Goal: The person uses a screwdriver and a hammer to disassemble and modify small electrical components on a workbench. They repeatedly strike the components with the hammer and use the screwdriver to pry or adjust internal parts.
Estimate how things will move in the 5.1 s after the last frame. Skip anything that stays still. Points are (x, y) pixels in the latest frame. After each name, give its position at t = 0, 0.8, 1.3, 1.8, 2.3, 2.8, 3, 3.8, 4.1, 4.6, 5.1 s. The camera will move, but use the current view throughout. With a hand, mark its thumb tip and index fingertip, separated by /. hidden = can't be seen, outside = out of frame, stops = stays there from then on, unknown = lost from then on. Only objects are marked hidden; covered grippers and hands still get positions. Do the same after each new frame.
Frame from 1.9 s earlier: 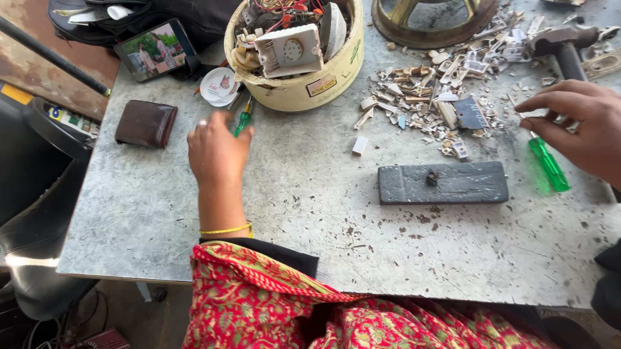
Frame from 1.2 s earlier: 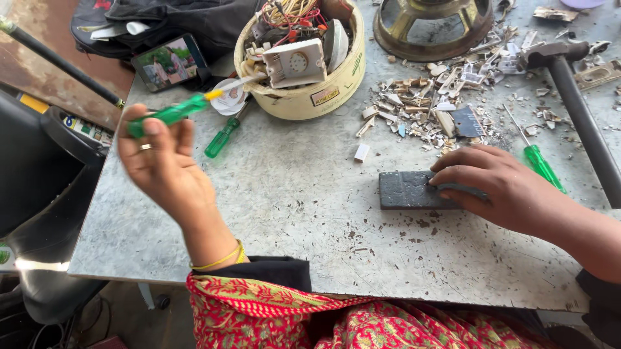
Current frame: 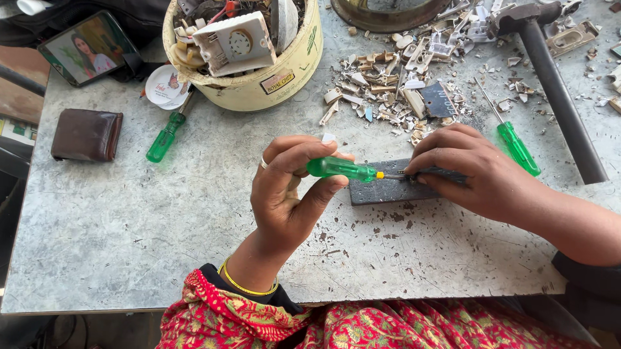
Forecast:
green screwdriver with yellow collar: (361, 173) (366, 179) (369, 178) (378, 178) (377, 146) (418, 145) (408, 144) (403, 156) (404, 148) (399, 128) (413, 145)
left hand: (343, 180)/(328, 148) (357, 190)/(344, 163) (360, 192)/(341, 165) (373, 192)/(360, 159) (396, 153)/(383, 113) (426, 165)/(426, 113) (419, 166)/(418, 120) (415, 172)/(411, 130) (416, 165)/(408, 123) (416, 150)/(403, 115) (422, 164)/(417, 126)
right hand: (426, 185)/(412, 172) (429, 192)/(409, 171) (418, 196)/(415, 165) (416, 195)/(407, 158) (416, 195)/(408, 162) (416, 191)/(411, 157) (414, 193)/(408, 156) (418, 189)/(407, 162) (416, 188)/(408, 159) (416, 189)/(410, 164) (418, 189)/(406, 159)

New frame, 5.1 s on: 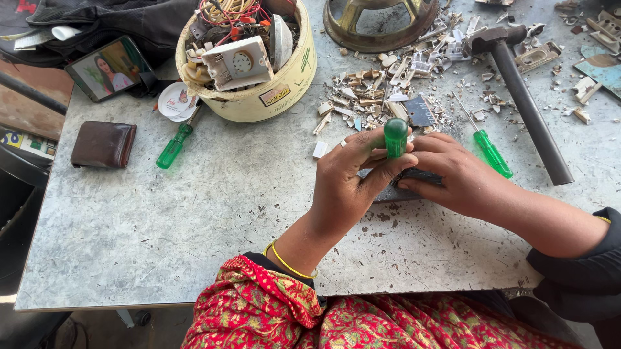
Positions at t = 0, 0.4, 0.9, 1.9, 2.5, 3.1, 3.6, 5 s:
green screwdriver with yellow collar: (396, 146) (398, 143) (405, 140) (413, 141) (413, 140) (407, 140) (429, 142) (330, 124)
dark claw hammer: (519, 92) (519, 92) (519, 92) outside (588, 99) (553, 107) hidden (532, 135)
left hand: (404, 163)/(398, 130) (408, 164)/(403, 128) (413, 163)/(407, 127) (421, 161)/(421, 136) (423, 163)/(421, 135) (419, 163)/(417, 137) (434, 164)/(431, 136) (354, 132)/(357, 116)
right hand: (405, 190)/(394, 163) (405, 190)/(395, 159) (486, 101)/(512, 67) (566, 167)/(571, 107) (548, 178)/(542, 130) (547, 171)/(534, 127) (520, 165)/(502, 128) (393, 188)/(400, 167)

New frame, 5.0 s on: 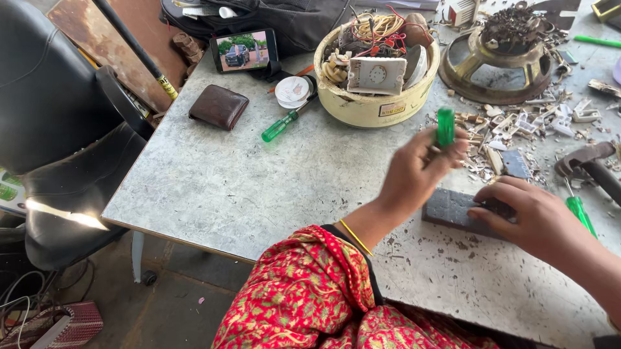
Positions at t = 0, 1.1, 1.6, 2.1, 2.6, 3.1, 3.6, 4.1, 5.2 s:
green screwdriver with yellow collar: (444, 138) (407, 154) stops
left hand: (465, 151)/(467, 139) (481, 190)/(491, 178) (487, 194)/(498, 181) (479, 190)/(490, 181) (478, 190)/(481, 189) (486, 194)/(484, 190) (484, 192)/(480, 189) (492, 196)/(487, 188) (491, 205)/(497, 186)
right hand: (472, 217)/(482, 201) (506, 195)/(498, 184) (517, 187)/(500, 183) (508, 201)/(502, 190) (508, 201)/(491, 195) (499, 201)/(494, 189) (496, 204)/(484, 189) (491, 214)/(488, 190) (501, 213)/(504, 197)

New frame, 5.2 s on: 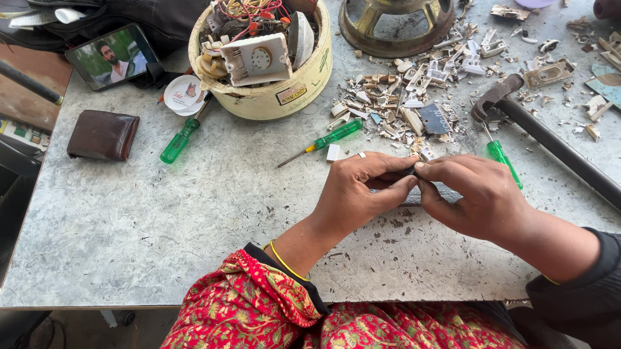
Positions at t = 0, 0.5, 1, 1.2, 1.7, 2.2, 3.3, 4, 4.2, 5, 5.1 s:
left hand: (411, 183)/(414, 161) (405, 176)/(415, 159) (400, 178)/(399, 171) (398, 175)/(401, 168) (402, 180)/(407, 165) (402, 170)/(407, 159) (408, 180)/(408, 168) (405, 181)/(405, 177) (404, 185)/(404, 181) (395, 173)/(405, 152) (396, 173)/(404, 153)
right hand: (424, 186)/(421, 171) (423, 184)/(425, 168) (435, 170)/(421, 158) (432, 171)/(419, 162) (437, 164)/(422, 168) (427, 180)/(414, 167) (421, 185)/(417, 155) (415, 186)/(418, 170) (417, 188)/(417, 174) (423, 171)/(421, 152) (422, 170)/(419, 150)

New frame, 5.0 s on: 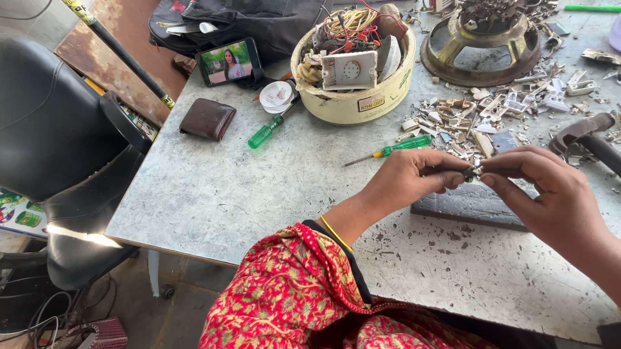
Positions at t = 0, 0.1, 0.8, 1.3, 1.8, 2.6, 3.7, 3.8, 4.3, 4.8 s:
left hand: (458, 181)/(471, 165) (460, 181)/(470, 166) (463, 189)/(473, 171) (464, 189)/(469, 178) (459, 182)/(469, 167) (462, 183)/(473, 174) (472, 187)/(477, 165) stops
right hand: (487, 182)/(487, 165) (486, 182)/(485, 164) (473, 199)/(485, 181) (482, 193)/(483, 179) (476, 196)/(481, 179) (480, 200)/(485, 175) (483, 191)/(485, 173) (482, 189)/(483, 174) (482, 188)/(481, 168) (490, 183)/(481, 172)

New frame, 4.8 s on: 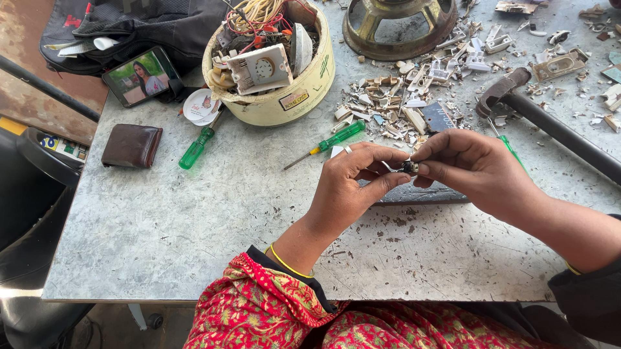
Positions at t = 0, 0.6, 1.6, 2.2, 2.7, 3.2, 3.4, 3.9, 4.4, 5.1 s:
green screwdriver with yellow collar: (328, 144) (328, 144) (328, 144) (328, 144) (332, 141) (313, 105) (333, 115) (327, 141) stops
green screwdriver with thin silver shaft: (504, 142) (504, 142) (504, 142) (504, 142) (504, 142) (501, 151) (510, 144) (439, 181) (438, 188) (401, 194)
small black electrical component: (409, 168) (410, 163) (408, 164) (403, 187) (403, 189) (403, 189) (403, 189) hidden hidden hidden
left hand: (405, 181)/(406, 158) (400, 175)/(402, 158) (405, 177)/(407, 156) (327, 153)/(319, 129) (327, 155)/(320, 141) (308, 116)/(320, 114) (326, 131)/(322, 122) (426, 205)/(446, 188) (435, 213)/(466, 201) (411, 203)/(401, 182)
right hand: (427, 169)/(418, 157) (428, 163)/(417, 143) (419, 179)/(416, 163) (416, 198)/(400, 179) (485, 122)/(478, 115) (487, 150)/(498, 126) (492, 134)/(488, 109) (443, 152)/(428, 151) (444, 164)/(417, 140) (437, 164)/(425, 151)

